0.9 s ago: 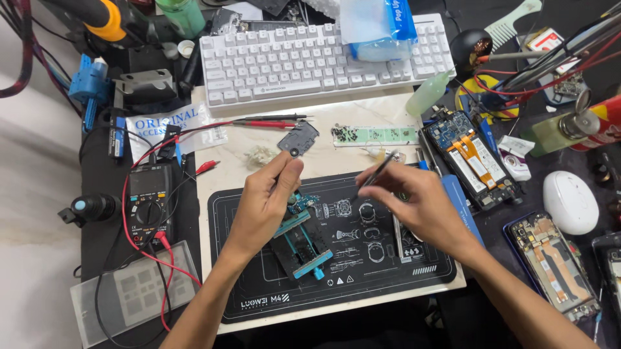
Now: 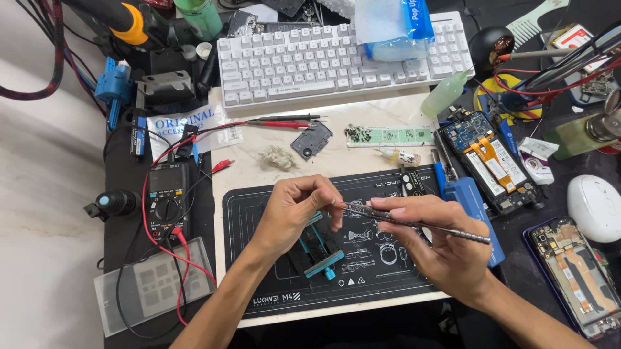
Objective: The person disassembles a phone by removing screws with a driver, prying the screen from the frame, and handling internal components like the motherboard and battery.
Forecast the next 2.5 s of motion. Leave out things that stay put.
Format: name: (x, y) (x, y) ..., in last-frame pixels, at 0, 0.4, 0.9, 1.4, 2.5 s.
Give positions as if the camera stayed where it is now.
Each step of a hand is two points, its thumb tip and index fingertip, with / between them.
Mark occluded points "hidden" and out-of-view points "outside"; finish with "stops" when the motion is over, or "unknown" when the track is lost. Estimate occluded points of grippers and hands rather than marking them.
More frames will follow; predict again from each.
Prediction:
thin metal precision knife: (415, 223) (403, 232) (401, 228) outside outside
left hand: (329, 192)/(339, 208) (332, 191)/(341, 207) (345, 184)/(348, 200) (420, 180)/(438, 177) (507, 213)/(511, 213)
right hand: (390, 231)/(401, 210) (377, 234)/(383, 217) (381, 227)/(384, 213) (610, 176)/outside outside

